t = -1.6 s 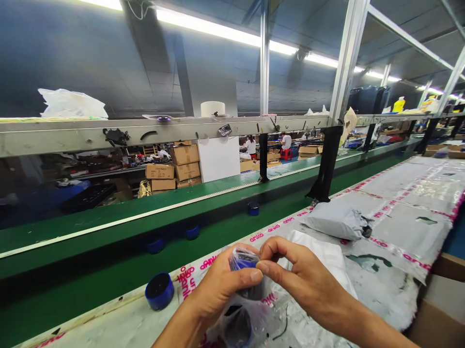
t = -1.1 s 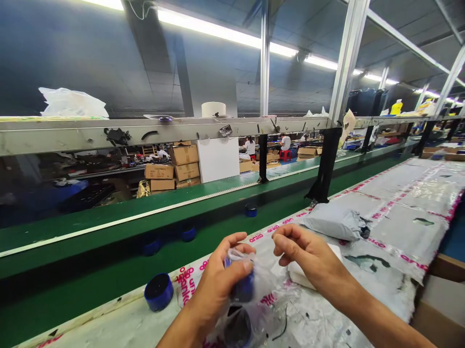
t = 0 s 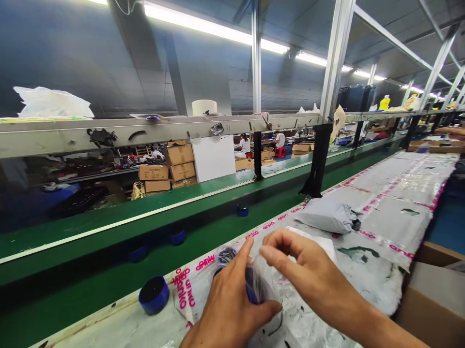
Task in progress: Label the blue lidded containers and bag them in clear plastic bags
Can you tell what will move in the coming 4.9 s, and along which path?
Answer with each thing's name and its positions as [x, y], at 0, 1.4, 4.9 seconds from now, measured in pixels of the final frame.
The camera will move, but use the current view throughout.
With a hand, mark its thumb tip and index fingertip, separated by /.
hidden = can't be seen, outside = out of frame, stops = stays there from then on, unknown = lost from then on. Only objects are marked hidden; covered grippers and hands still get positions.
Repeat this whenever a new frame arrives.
blue container in clear plastic bag: [251, 285] outside outside
left hand: [272, 305]/[250, 238] [283, 307]/[290, 302] unknown
right hand: [262, 246]/[267, 261] [318, 326]/[309, 326] outside

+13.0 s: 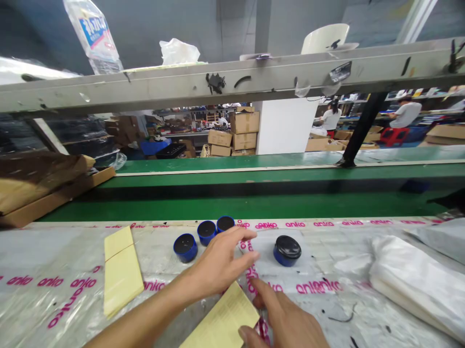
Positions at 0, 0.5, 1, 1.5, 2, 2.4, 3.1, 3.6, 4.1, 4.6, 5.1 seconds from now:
yellow label sheet: [224, 322] [234, 306] [242, 311] [243, 319] [244, 326] [242, 330] [240, 302] stops
left hand: [259, 251]/[261, 236] [252, 301]/[246, 300] [252, 296]/[245, 305] [247, 303]/[237, 309] [243, 306]/[236, 310] [243, 308]/[236, 311] [280, 263]/[275, 223] [283, 259]/[293, 227] [282, 256]/[288, 237] stops
right hand: [251, 328]/[245, 283] [245, 295]/[248, 273] [253, 285]/[253, 285] [260, 297]/[259, 299] [260, 299]/[258, 299] [265, 287]/[265, 290] [316, 237]/[317, 246] [304, 243]/[307, 247] [301, 244]/[303, 250] [297, 244]/[298, 250] [297, 244]/[295, 249]

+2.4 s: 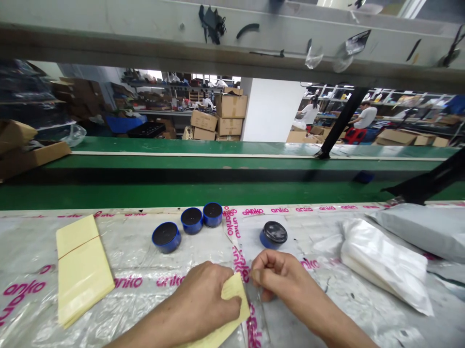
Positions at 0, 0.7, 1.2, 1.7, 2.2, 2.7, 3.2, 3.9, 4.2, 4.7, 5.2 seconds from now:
blue container with black lid: [273, 235] [273, 235] [273, 231] [273, 230] [270, 233] [270, 233] [270, 235] [273, 236] [275, 241] [109, 209] [122, 223]
yellow label sheet: [227, 314] [225, 286] stops
left hand: [232, 299]/[225, 302] [268, 249]/[265, 210] [271, 245]/[281, 214] [271, 242]/[277, 223] [271, 243]/[276, 225] [272, 244]/[274, 224] [273, 244]/[274, 225] [285, 246]/[279, 225] [285, 264]/[275, 229] [125, 211]/[107, 200] [127, 222]/[111, 205]
right hand: [257, 276]/[256, 279] [306, 223]/[306, 231] [293, 229]/[295, 233] [291, 230]/[293, 236] [288, 231]/[288, 236] [287, 230]/[285, 236] [287, 234]/[285, 236] [278, 231]/[282, 229] [277, 232]/[275, 230] [236, 235]/[234, 242] [213, 222]/[215, 198]

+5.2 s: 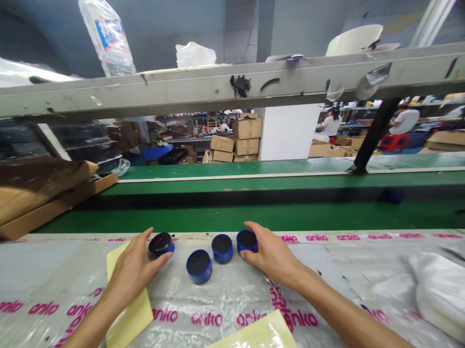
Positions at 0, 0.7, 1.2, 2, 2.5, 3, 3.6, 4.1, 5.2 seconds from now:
blue container with black lid: [161, 246] [171, 242] stops
blue container with black lid: [199, 266] [199, 266] [199, 266] [199, 266] [199, 266] [204, 263] [240, 259] [258, 246] [255, 252]
blue container with black lid: [222, 248] [228, 249] [267, 246] [278, 246] [281, 250] stops
blue container with black lid: [247, 243] [317, 252] [328, 252] [315, 252] [312, 252] [315, 254] [321, 254] stops
yellow label sheet: [256, 333] [256, 333] [256, 333] [256, 333] [256, 333] [256, 333] [256, 333] [258, 337] [269, 315]
left hand: [166, 247]/[152, 229] [217, 250]/[239, 244] [276, 258]/[278, 237] [282, 256]/[276, 232] [266, 262]/[262, 233] [205, 272]/[203, 245] [250, 265]/[238, 238] [260, 257]/[260, 233] [297, 312]/[294, 304]
right hand: [245, 249]/[245, 222] [329, 254]/[309, 240] [344, 254]/[319, 237] [313, 265]/[309, 232] [315, 268]/[302, 234] [307, 257]/[309, 226] [279, 302]/[275, 290] [293, 332]/[280, 305] [297, 299]/[294, 284]

